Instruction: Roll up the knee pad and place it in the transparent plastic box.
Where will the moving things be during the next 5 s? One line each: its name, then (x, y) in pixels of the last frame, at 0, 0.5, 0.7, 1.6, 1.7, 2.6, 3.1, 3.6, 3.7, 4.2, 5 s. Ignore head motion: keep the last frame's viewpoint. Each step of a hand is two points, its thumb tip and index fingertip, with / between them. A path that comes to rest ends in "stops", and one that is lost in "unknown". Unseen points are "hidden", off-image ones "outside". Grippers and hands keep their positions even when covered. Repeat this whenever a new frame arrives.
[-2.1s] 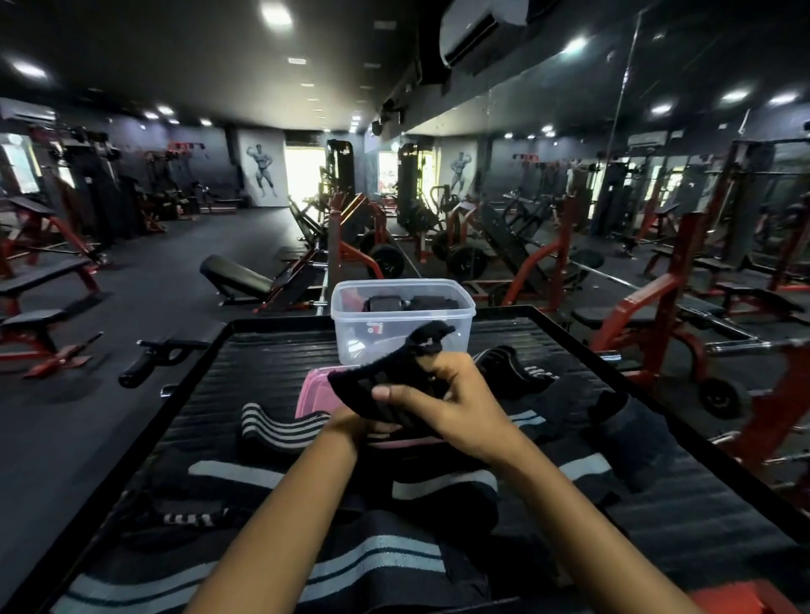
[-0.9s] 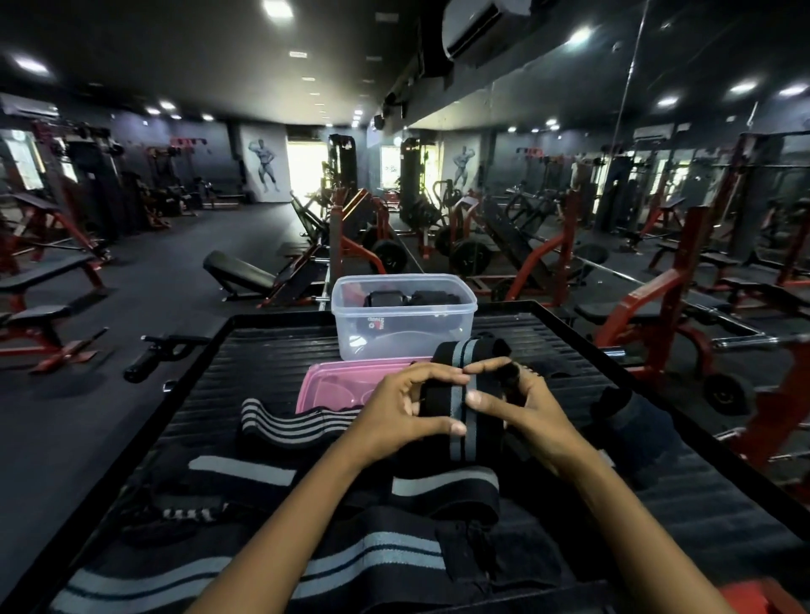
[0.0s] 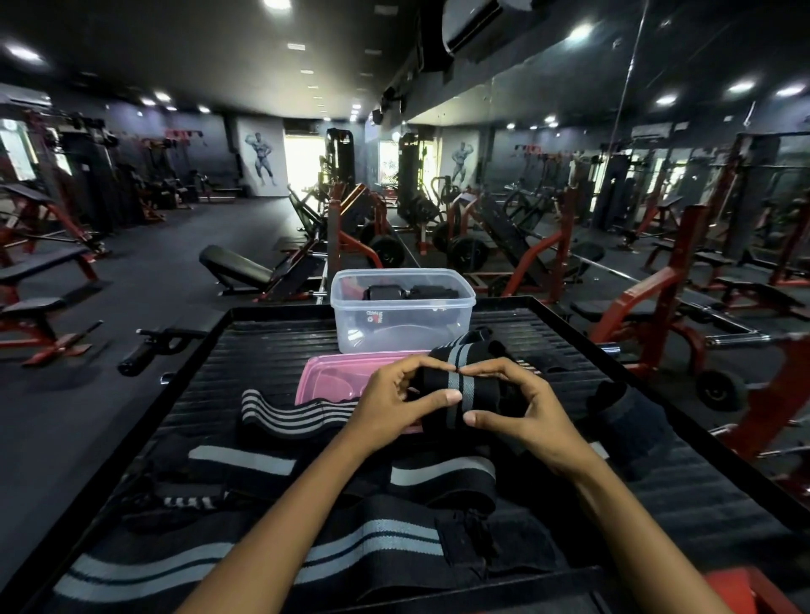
black wrap with two grey stripes: (461, 392) (462, 387) (466, 386) (479, 393) (483, 392) (487, 388) (484, 377) (472, 366) (467, 365) (463, 359) (426, 365)
left hand: (458, 398)/(455, 365) (459, 403)/(455, 361) (463, 420)/(464, 361) (470, 415)/(467, 361) (474, 426)/(474, 362) (469, 387)/(463, 356) (456, 384)/(455, 342) (456, 383)/(453, 341) (450, 370)/(449, 342) (437, 351)/(465, 359) (403, 354)/(423, 388)
right hand: (466, 420)/(465, 376) (471, 416)/(467, 371) (475, 397)/(471, 378) (477, 416)/(481, 376) (480, 403)/(484, 379) (482, 420)/(488, 360) (477, 406)/(485, 344) (468, 391)/(475, 346) (466, 396)/(474, 340) (464, 393)/(464, 349) (437, 384)/(444, 330)

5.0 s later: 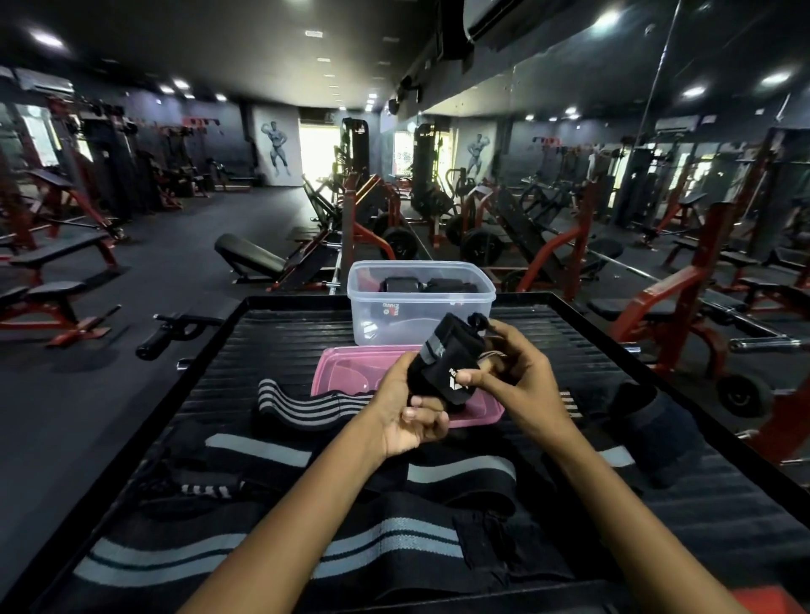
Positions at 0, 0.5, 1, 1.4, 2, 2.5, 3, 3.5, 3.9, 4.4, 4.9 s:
black wrap with two grey stripes: (448, 361) (437, 358) (367, 341) (361, 342) stops
black wrap with two grey stripes: (361, 542) (361, 542) (361, 542) (361, 542) (361, 542) (361, 542) (361, 542) (384, 464) (435, 430) (488, 359) (473, 392)
left hand: (423, 349)/(445, 384) (435, 357)/(442, 354) (351, 364)/(350, 343) (347, 380)/(345, 351) (345, 371)/(342, 362) (376, 391)/(382, 379) (383, 447)/(389, 423) (399, 409)/(401, 415) (414, 443)/(413, 438) (374, 406)/(378, 390) (415, 433)/(441, 408)
right hand: (458, 380)/(467, 325) (446, 355)/(449, 336) (369, 361)/(368, 320) (362, 364)/(369, 315) (372, 374)/(393, 310) (391, 427)/(388, 409) (394, 523)/(394, 496) (418, 421)/(410, 416) (468, 370)/(472, 373) (532, 309)/(534, 315) (500, 335)/(492, 320)

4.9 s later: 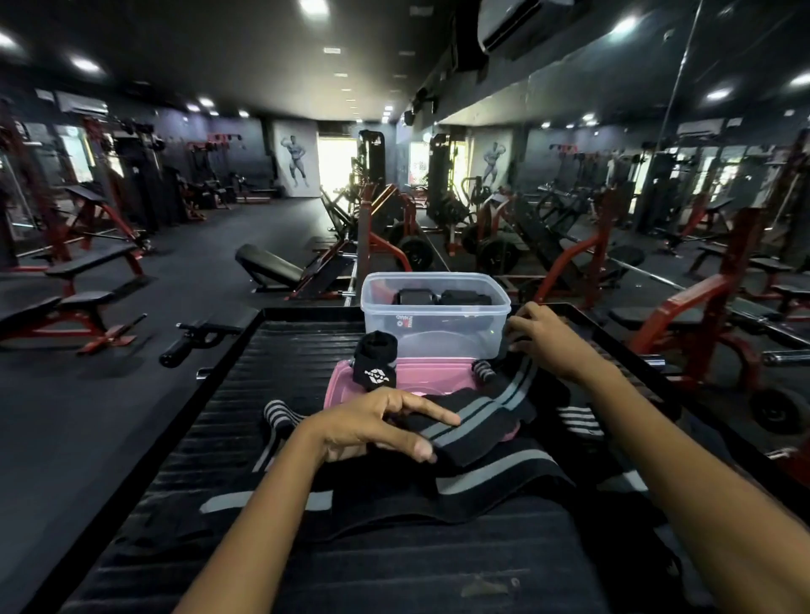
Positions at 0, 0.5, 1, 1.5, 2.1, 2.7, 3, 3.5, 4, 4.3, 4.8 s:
black wrap with two grey stripes: (487, 408) (480, 414) (483, 416) (491, 414) (501, 403) (510, 408) (509, 412) (513, 412) (498, 410) stops
left hand: (427, 451)/(454, 425) (459, 411)/(469, 417) (466, 436)/(470, 408) (480, 437)/(486, 398) (493, 426)/(493, 382) (501, 427)/(502, 381) (496, 413)/(498, 392) (504, 419)/(502, 398) (498, 437)/(495, 385) (495, 432)/(492, 383) (493, 434)/(487, 388)
right hand: (515, 348)/(507, 333) (460, 442)/(459, 398) (483, 440)/(491, 408) (490, 440)/(496, 405) (507, 418)/(506, 397) (519, 412)/(519, 395) (513, 439)/(516, 394) (512, 441)/(513, 384) (511, 424)/(512, 389) (505, 444)/(506, 393) (506, 447)/(503, 390)

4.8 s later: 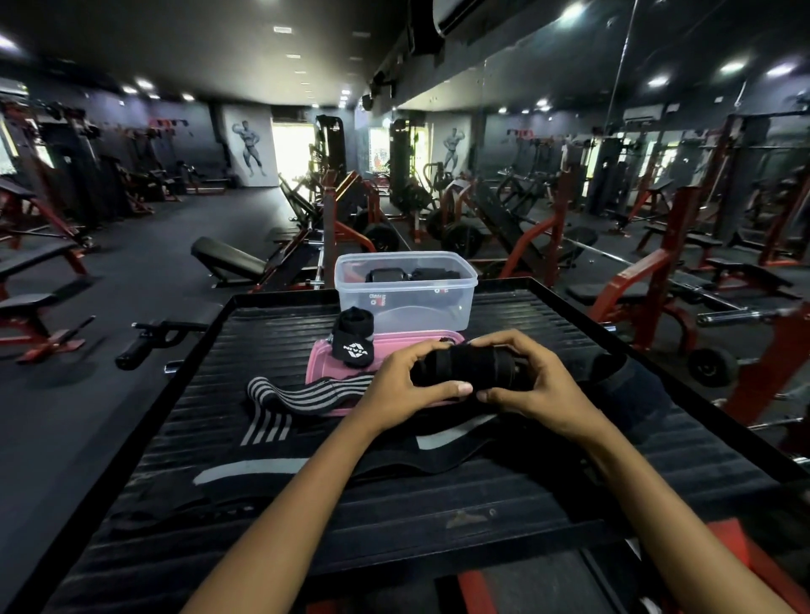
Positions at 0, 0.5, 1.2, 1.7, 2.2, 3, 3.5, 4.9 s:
black wrap with two grey stripes: (468, 367) (467, 369) (458, 362) (455, 355) (450, 345) (423, 326) (425, 317) (388, 324)
black wrap with four grey stripes: (315, 395) (315, 395) (315, 395) (315, 395) (315, 395) (315, 395) (315, 395) (363, 382)
left hand: (468, 388)/(460, 349) (466, 383)/(458, 349) (456, 358)/(448, 333) (454, 351)/(443, 350) (451, 367)/(439, 329) (397, 325)/(432, 327) (388, 358)/(392, 366) (363, 384)/(345, 365)
right hand: (479, 399)/(475, 349) (472, 398)/(470, 344) (470, 381)/(468, 311) (460, 383)/(459, 313) (460, 366)/(465, 307) (435, 340)/(434, 292) (414, 325)/(422, 305) (435, 374)/(425, 366)

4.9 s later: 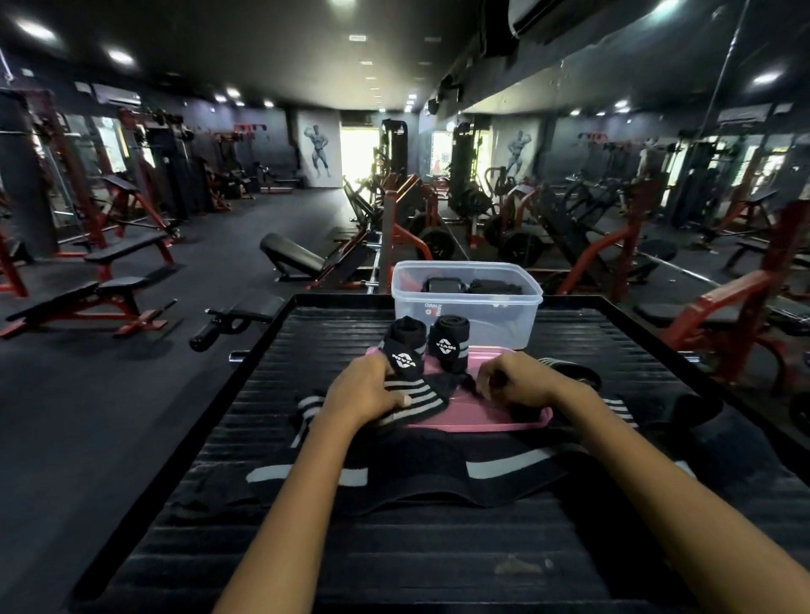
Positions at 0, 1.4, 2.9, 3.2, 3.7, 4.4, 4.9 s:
black wrap with four grey stripes: (415, 399) (510, 378) (435, 412) (448, 394) (471, 418) (450, 457) (494, 421)
black wrap with one grey stripe: (456, 471) (487, 470) (470, 510) (463, 474) stops
left hand: (414, 399)/(397, 377) (421, 434)/(403, 422) (369, 464)/(371, 453) (377, 413)/(392, 368) (450, 389)/(466, 366) (456, 431)/(469, 395) (499, 418)/(507, 367)
right hand: (490, 396)/(479, 386) (583, 341)/(601, 343) (440, 375)/(446, 385) (451, 343)/(462, 363) (467, 344)/(460, 345) (460, 411)/(481, 406) (511, 397)/(515, 384)

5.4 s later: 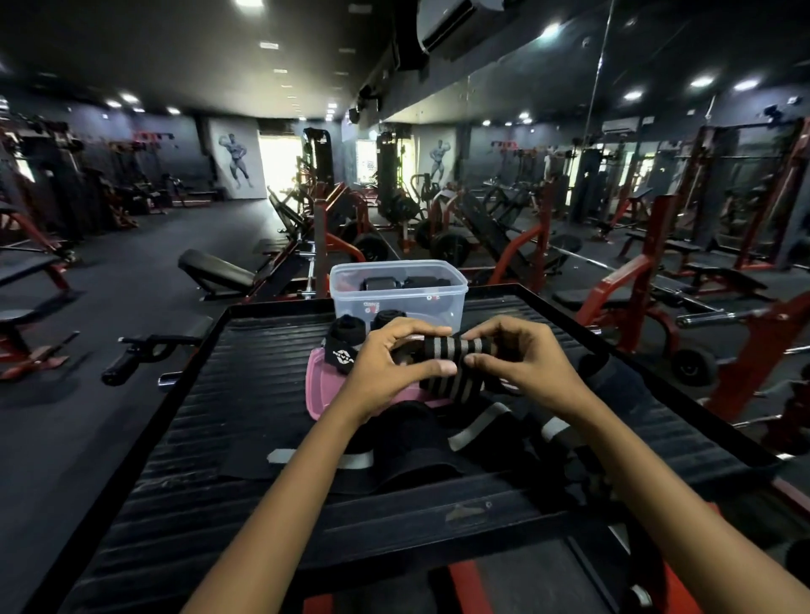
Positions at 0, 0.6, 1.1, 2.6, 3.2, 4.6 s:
black wrap with four grey stripes: (453, 360) (461, 355) (462, 348) (466, 342) (468, 339) (464, 353)
left hand: (449, 366)/(449, 336) (453, 372)/(453, 332) (461, 351)/(459, 320) (462, 356)/(456, 322) (465, 355)/(454, 309) (474, 370)/(461, 316)
right hand: (466, 360)/(465, 345) (469, 355)/(468, 336) (471, 358)/(465, 330) (470, 355)/(467, 331) (470, 354)/(463, 318) (476, 348)/(471, 328)

